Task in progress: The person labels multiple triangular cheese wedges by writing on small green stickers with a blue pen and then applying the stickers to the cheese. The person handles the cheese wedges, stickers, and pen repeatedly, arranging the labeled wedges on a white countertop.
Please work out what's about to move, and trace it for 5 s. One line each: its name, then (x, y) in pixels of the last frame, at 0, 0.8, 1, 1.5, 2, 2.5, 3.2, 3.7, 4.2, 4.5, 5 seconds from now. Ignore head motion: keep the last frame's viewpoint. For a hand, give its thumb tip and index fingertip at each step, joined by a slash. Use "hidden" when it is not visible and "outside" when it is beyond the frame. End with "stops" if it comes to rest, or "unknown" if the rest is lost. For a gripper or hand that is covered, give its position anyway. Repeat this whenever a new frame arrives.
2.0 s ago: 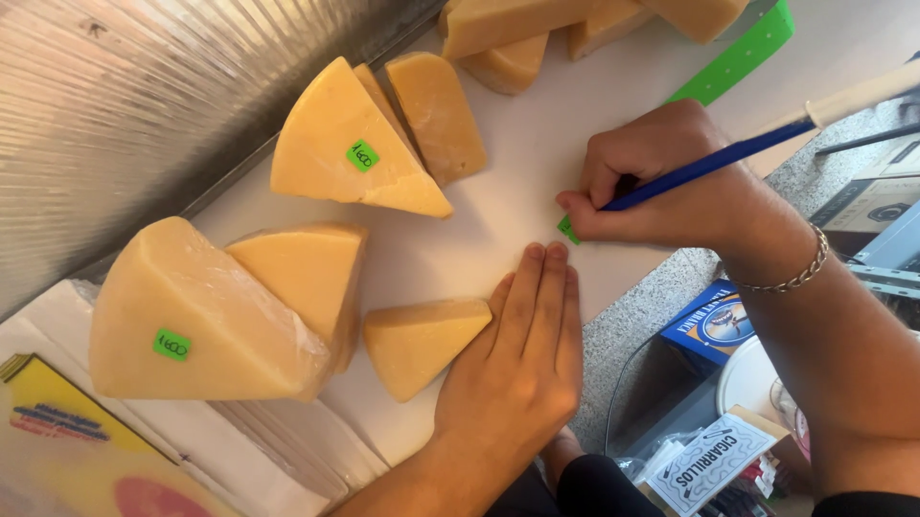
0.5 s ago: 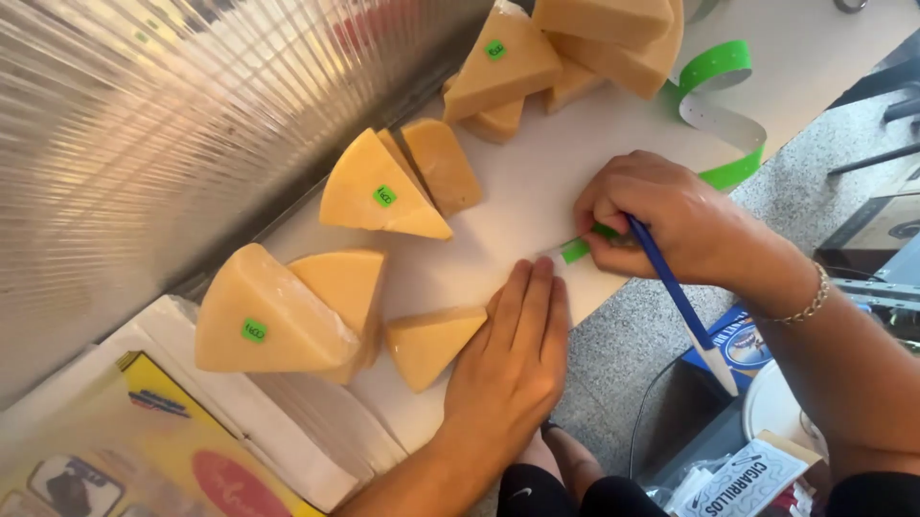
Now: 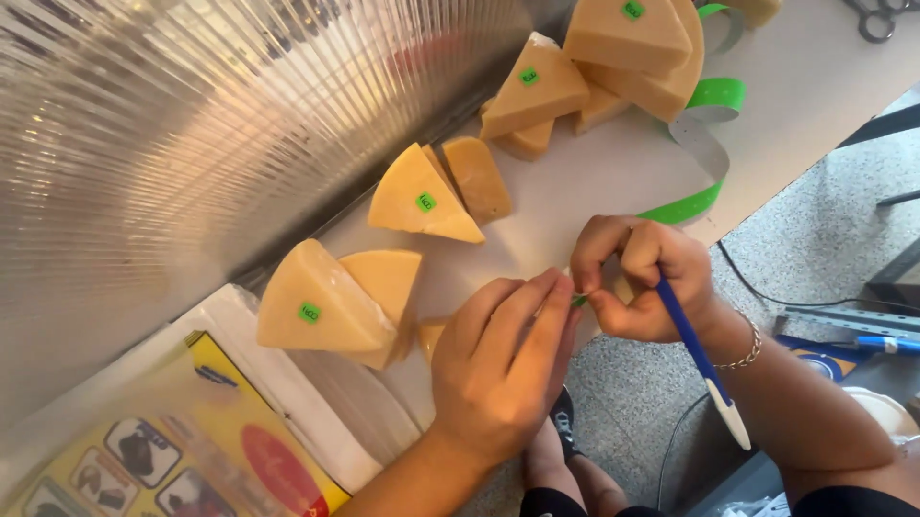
blue pen with white cap: (700, 356) (708, 356) (714, 338) (693, 278) (696, 277) (692, 271) (685, 264) (679, 270) (686, 277) (685, 256) (760, 242)
green sticker strip: (694, 204) (680, 209) (692, 204) (718, 164) (732, 158) (737, 162) (729, 168) (718, 174) (709, 145) (703, 108) (657, 142)
small cheese wedge: (430, 337) (430, 337) (430, 337) (430, 337) (430, 337) (480, 357) (247, 353) (244, 346) stops
small cheese wedge: hidden hidden hidden hidden outside outside outside outside (545, 331) (472, 307) (472, 307)
small green price sticker: (579, 299) (566, 298) (555, 301) (502, 328) (460, 349) (471, 357) (243, 347) (249, 342) stops
left hand: (573, 309)/(566, 285) (556, 303)/(564, 298) (548, 314)/(547, 312) (437, 370)/(439, 366) (462, 390)/(451, 363) (480, 391)/(464, 350) (308, 371)/(216, 363) outside (543, 344)/(524, 314) (587, 361)/(596, 308) (573, 327)/(577, 273)
right hand: (587, 293)/(650, 281) (580, 299)/(653, 286) (588, 267)/(657, 258) (580, 221)/(644, 211) (585, 220)/(651, 205) (583, 210)/(648, 204) (587, 206)/(646, 202) (580, 209)/(635, 205) (565, 237)/(625, 221) (564, 218)/(630, 201) (683, 204)/(609, 246)

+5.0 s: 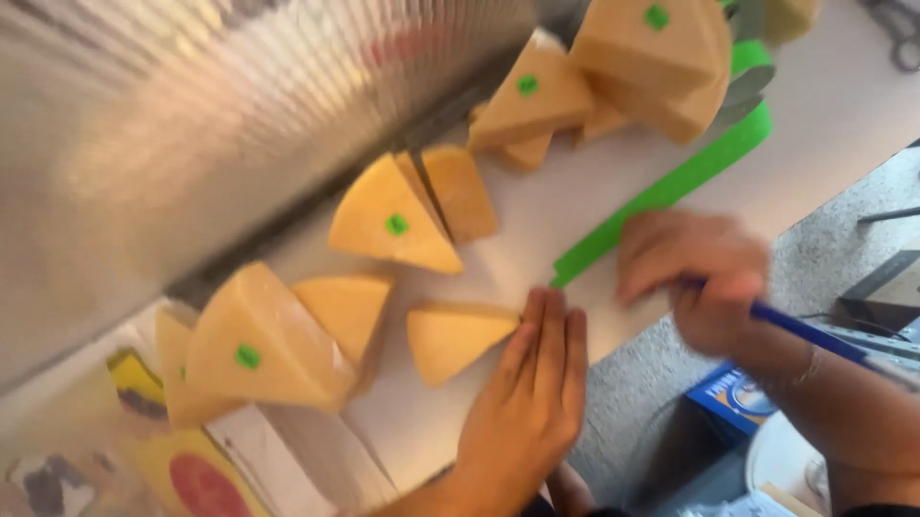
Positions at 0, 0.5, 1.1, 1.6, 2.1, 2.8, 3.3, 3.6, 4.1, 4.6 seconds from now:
blue pen with white cap: (805, 333) (703, 274) (711, 254) (713, 245) (706, 250) stops
left hand: (565, 381)/(574, 314) (560, 375)/(571, 334) (554, 381)/(563, 337) stops
right hand: (722, 281)/(616, 296) (547, 297)/(570, 282) (549, 288)/(596, 285) (549, 287)/(593, 287) (547, 290)/(595, 291) (547, 286)/(595, 289) (546, 283)/(594, 287) (542, 285)/(590, 288) (557, 276)/(602, 286) (556, 274)/(601, 284)

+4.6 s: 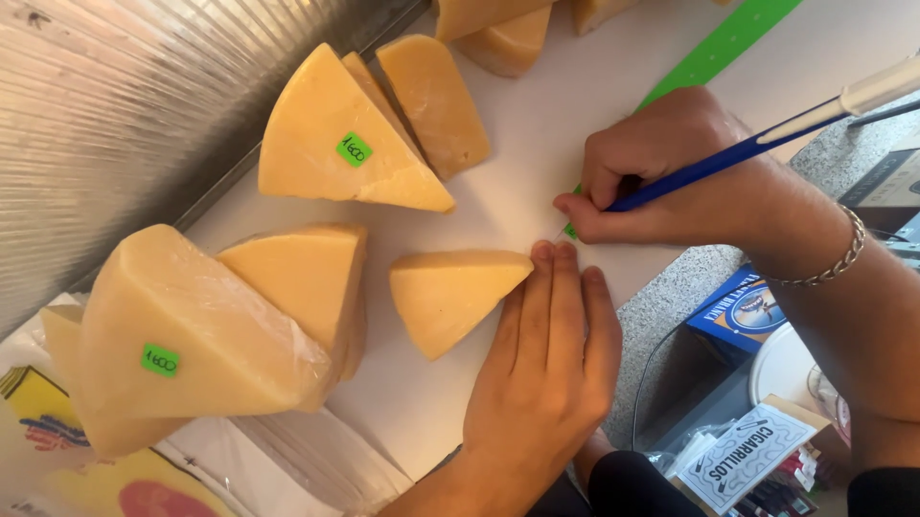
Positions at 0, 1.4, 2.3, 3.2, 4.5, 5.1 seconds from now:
blue pen with white cap: (755, 145) (891, 339) (898, 377) (891, 259) (849, 247) (780, 232)
green sticker strip: (719, 47) (826, 65) (789, 131) (824, 56) (858, 36) outside
small cheese wedge: (450, 296) (450, 296) (450, 296) (450, 296) (470, 288) (476, 308)
small green price sticker: (571, 230) hidden (628, 313) (611, 370) (456, 305) (486, 326)
left hand: (593, 311)/(591, 275) (641, 346)/(619, 286) (643, 358)/(636, 326) (597, 437)/(600, 402) (501, 356)/(428, 283) (563, 330)/(446, 371)
right hand: (566, 202)/(624, 206) (664, 265)/(759, 227) (653, 325)/(757, 283) (663, 222)/(767, 177) (666, 204)/(759, 169) (648, 164)/(718, 148)

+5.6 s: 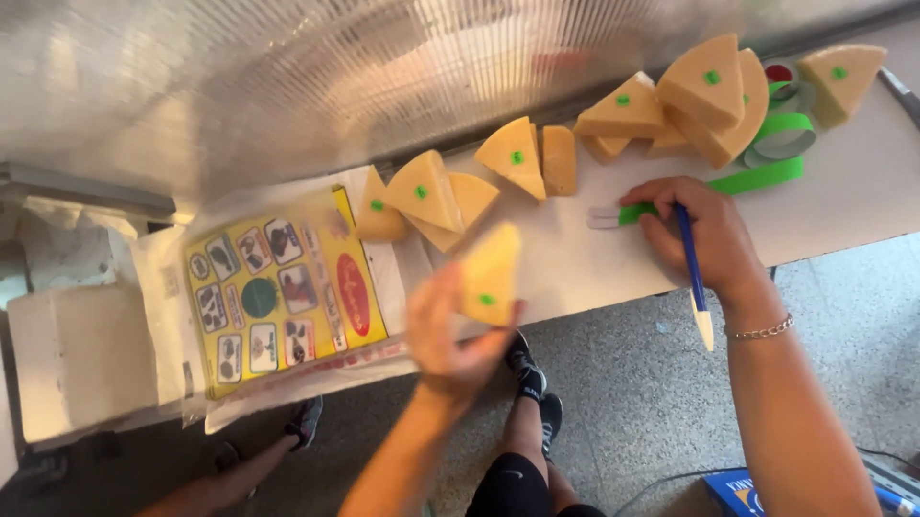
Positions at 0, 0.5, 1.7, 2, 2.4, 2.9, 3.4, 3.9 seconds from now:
blue pen with white cap: (694, 277) (694, 273) (696, 274) (672, 272) (684, 267) (659, 263) (722, 245) (750, 224)
green sticker strip: (756, 178) (750, 176) (756, 177) (750, 168) (754, 138) (716, 154) (714, 159) (725, 162)
small cheese wedge: (490, 279) (334, 193) (345, 193) stops
small rounded cheese wedge: hidden hidden (163, 300) (519, 303) (515, 259) stops
small green price sticker: (486, 299) (325, 199) (324, 199) (324, 199) (324, 199) (324, 199) hidden hidden
left hand: (518, 300)/(452, 275) (357, 216)/(298, 197) (215, 295)/(125, 297) (520, 320)/(504, 274) (565, 295)/(594, 255) (605, 275)/(624, 249) (609, 274)/(625, 257) (611, 280)/(626, 258)
right hand: (649, 221)/(672, 221) (647, 219)/(660, 219) (655, 223)/(674, 219) (639, 216)/(662, 217) (637, 211)/(657, 217) (619, 196)/(613, 189) (649, 191)/(617, 183) (634, 207)/(624, 200)

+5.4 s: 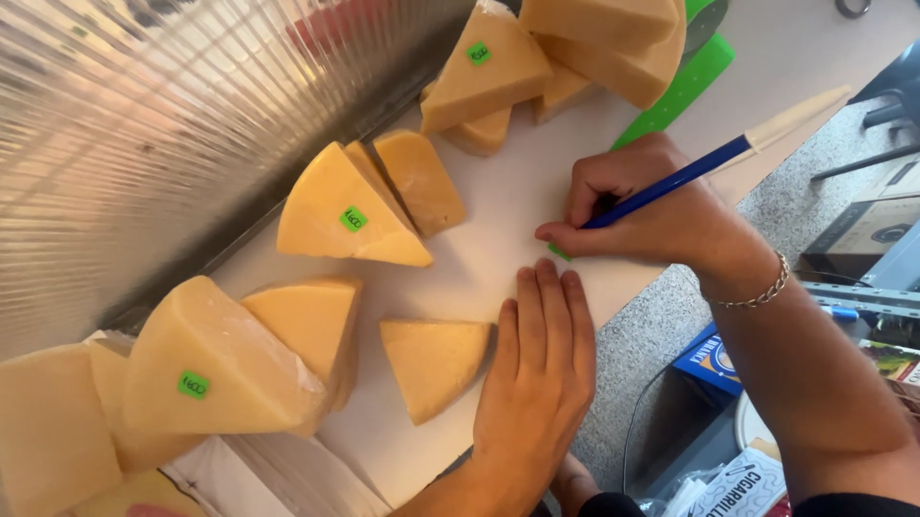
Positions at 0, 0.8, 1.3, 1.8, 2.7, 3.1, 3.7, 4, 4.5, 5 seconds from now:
blue pen with white cap: (716, 158) (720, 165) (722, 161) (723, 160) (727, 156) (728, 157) (741, 287) (669, 306) (730, 310) (768, 306)
green sticker strip: (676, 95) (673, 99) (673, 99) (672, 98) (675, 96) (674, 99) (699, 85) (710, 106) (752, 112) (749, 114)
small green price sticker: (558, 250) (558, 250) (558, 250) (558, 250) (558, 250) (558, 250) (558, 250) (573, 248) (598, 255) (599, 275)
left hand: (573, 339)/(569, 276) (573, 337)/(570, 275) (573, 337)/(570, 275) (574, 337)/(569, 275) (572, 335)/(570, 275) (572, 336)/(570, 276) (574, 339)/(573, 276) (579, 341)/(595, 277) (609, 323)/(580, 251) (609, 268)/(600, 241)
right hand: (541, 236)/(591, 230) (539, 242)/(588, 234) (542, 234)/(592, 234) (544, 230)/(595, 230) (549, 224)/(598, 228) (547, 222)/(596, 228) (609, 185)/(582, 195) (587, 233)/(611, 239) (604, 240)/(676, 234) (603, 260)/(672, 240)

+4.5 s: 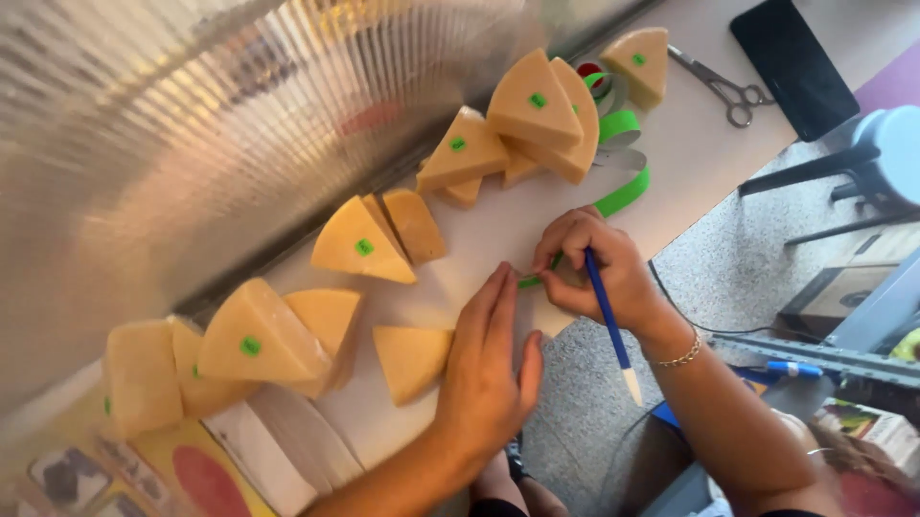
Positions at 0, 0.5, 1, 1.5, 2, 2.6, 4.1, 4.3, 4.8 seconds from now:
blue pen with white cap: (612, 325) (638, 323) (643, 321) (637, 314) (638, 314) (623, 318) (589, 374) (577, 347) (579, 332)
green sticker strip: (624, 195) (623, 196) (619, 203) (617, 199) (620, 200) (622, 200) (605, 132) (608, 149) (620, 200)
small rounded cheese wedge: (411, 359) (411, 359) (411, 359) (411, 359) (411, 359) (410, 356) hidden (710, 23) (682, 47)
small green price sticker: (528, 281) (528, 294) (529, 307) (400, 358) (396, 360) (391, 363) hidden hidden (699, 26)
left hand: (535, 331)/(514, 277) (535, 291)/(529, 272) (527, 321)/(528, 321) (381, 383)/(391, 375) (382, 390)/(387, 384) (364, 415)/(385, 358) (738, 48)/(702, 33) (715, 57)/(681, 31) (514, 356)/(498, 318)
right hand: (535, 272)/(578, 270) (533, 286)/(578, 275) (534, 291)/(580, 278) (540, 273)/(589, 265) (541, 275)/(590, 266) (529, 277)/(570, 272) (542, 288)/(533, 271) (540, 289)/(531, 277) (520, 278)/(539, 279)

